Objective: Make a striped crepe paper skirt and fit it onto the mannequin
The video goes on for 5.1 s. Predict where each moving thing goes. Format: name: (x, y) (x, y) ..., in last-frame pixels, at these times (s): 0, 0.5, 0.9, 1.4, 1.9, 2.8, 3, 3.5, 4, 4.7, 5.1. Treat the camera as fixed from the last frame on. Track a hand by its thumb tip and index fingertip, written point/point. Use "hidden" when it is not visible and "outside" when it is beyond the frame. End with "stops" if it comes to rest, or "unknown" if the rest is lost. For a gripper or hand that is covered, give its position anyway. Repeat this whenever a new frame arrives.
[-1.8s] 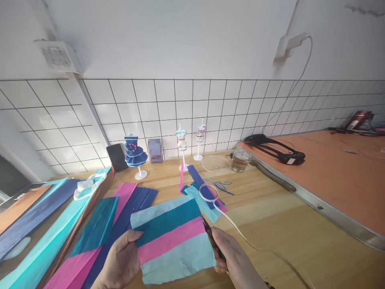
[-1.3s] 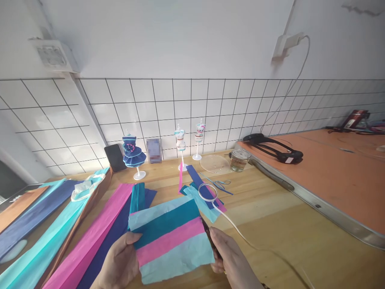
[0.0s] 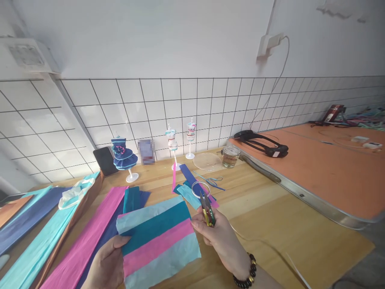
striped crepe paper sheet: (159, 242) (159, 243) (157, 242) (160, 241) (156, 240) (166, 243) (165, 244) (163, 241) (162, 239) (162, 236) (165, 236)
black and yellow thread snips: (208, 211) (212, 212) (203, 230) (202, 242) (205, 241) (208, 219) (208, 219) (214, 211) (205, 237) stops
left hand: (133, 250)/(124, 236) (134, 247)/(127, 233) (131, 245)/(122, 234) (134, 236)/(144, 222) (131, 237)/(127, 230) (154, 240)/(161, 223) (155, 240)/(162, 225) (152, 240)/(160, 226) (150, 239)/(157, 223) (152, 236)/(158, 221) (152, 237)/(160, 221)
right hand: (192, 219)/(197, 215) (199, 216)/(203, 216) (206, 220)/(198, 235) (199, 225)/(194, 246) (206, 224)/(198, 244) (198, 218)/(201, 230) (200, 217)/(205, 231) (205, 213)/(201, 219) (204, 223)/(199, 238) (203, 224)/(205, 245) (200, 220)/(198, 238)

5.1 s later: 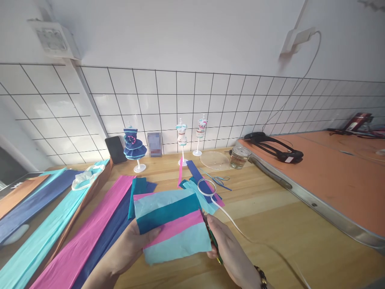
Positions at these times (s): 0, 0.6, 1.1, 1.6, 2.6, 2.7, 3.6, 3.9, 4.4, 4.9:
striped crepe paper sheet: (173, 226) (172, 227) (172, 227) (172, 227) (173, 228) (173, 228) (171, 224) (170, 225) (167, 226) (163, 228)
black and yellow thread snips: (211, 235) (211, 234) (211, 234) (210, 234) (209, 229) (209, 229) (206, 223) (207, 225) (209, 231) (225, 223)
left hand: (161, 226)/(168, 211) (161, 225)/(169, 210) (162, 225)/(169, 210) (161, 226)/(168, 210) (162, 225)/(168, 210) (162, 225)/(168, 210) (147, 208)/(153, 198) (147, 209)/(154, 200) (145, 210)/(153, 202) (146, 213)/(153, 204)
right hand: (208, 215)/(204, 232) (207, 216)/(205, 234) (208, 216)/(200, 229) (207, 214)/(201, 231) (208, 212)/(199, 222) (207, 213)/(200, 223) (206, 213)/(206, 232) (207, 213)/(205, 232) (209, 212)/(208, 234) (222, 210)/(214, 225)

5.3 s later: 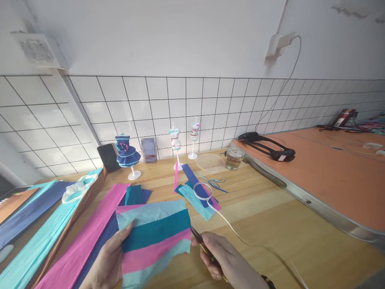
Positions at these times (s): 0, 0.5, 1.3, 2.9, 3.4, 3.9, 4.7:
striped crepe paper sheet: (155, 241) (157, 242) (158, 237) (152, 263) (151, 252) (157, 268) (160, 271)
black and yellow thread snips: (206, 249) (202, 249) (207, 234) (182, 231) (185, 226) (187, 223) (186, 218)
left hand: (140, 226)/(148, 216) (143, 226)/(148, 219) (149, 233)/(152, 213) (131, 220)/(156, 226) (146, 251)/(151, 244) (151, 235)/(157, 229) (162, 242)/(164, 244)
right hand: (204, 233)/(195, 249) (201, 226)/(192, 231) (204, 221)/(197, 231) (179, 253)/(164, 227) unknown

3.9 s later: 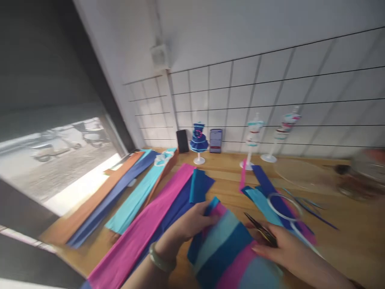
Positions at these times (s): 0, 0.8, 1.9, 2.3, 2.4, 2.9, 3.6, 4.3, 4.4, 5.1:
striped crepe paper sheet: (226, 252) (232, 258) (225, 248) (229, 251) (231, 253) (230, 254) (228, 249) (228, 247) (229, 247) (232, 250)
black and yellow thread snips: (262, 231) (265, 225) (262, 230) (262, 227) (262, 228) (263, 224) (262, 234) (258, 242) stops
left hand: (225, 220)/(226, 217) (238, 235)/(236, 236) (232, 223)/(230, 226) (235, 233)/(237, 234) (236, 237)/(237, 238) (234, 241)/(239, 237) (229, 230)/(231, 229) (231, 228)/(238, 222) (232, 228)/(241, 219) (239, 234)/(237, 224)
right hand: (252, 246)/(243, 227) (251, 230)/(245, 220) (250, 233)/(252, 236) (250, 231)/(243, 224) (249, 232)/(242, 224) (248, 230)/(245, 226) (250, 238)/(256, 249) (253, 226)/(240, 242) (253, 227)/(240, 241) (249, 225)/(241, 241)

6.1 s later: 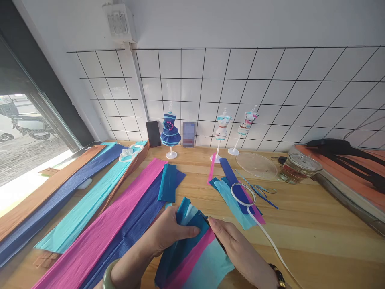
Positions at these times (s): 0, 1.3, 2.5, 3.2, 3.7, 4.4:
black and yellow thread snips: (214, 229) (209, 224) (217, 222) (212, 218) (216, 236) (231, 212)
left hand: (204, 232)/(205, 218) (205, 234)/(208, 210) (197, 217)/(198, 217) (196, 219)/(198, 209) (196, 218)/(199, 213) (191, 212)/(192, 216)
right hand: (208, 227)/(201, 236) (208, 219)/(208, 242) (204, 235)/(203, 224) (214, 217)/(222, 238) (212, 219)/(226, 243) (229, 203)/(223, 219)

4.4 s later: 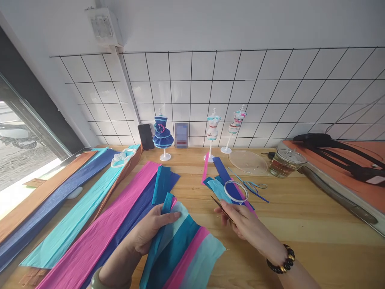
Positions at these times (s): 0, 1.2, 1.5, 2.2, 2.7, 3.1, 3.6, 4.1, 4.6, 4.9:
black and yellow thread snips: (223, 210) (203, 223) (201, 223) (199, 219) (197, 218) stops
left hand: (184, 213)/(185, 217) (198, 224)/(200, 212) (198, 226)/(200, 214) (198, 225)/(200, 213) (199, 227)/(201, 213) (192, 213)/(191, 215) (196, 219)/(197, 217) (195, 219)/(197, 217) (195, 219)/(195, 219) (195, 220)/(193, 223)
right hand: (220, 201)/(216, 218) (202, 217)/(214, 240) (202, 217)/(215, 238) (201, 215)/(214, 236) (201, 215)/(211, 237) (201, 216)/(215, 237) (200, 218)/(213, 238) stops

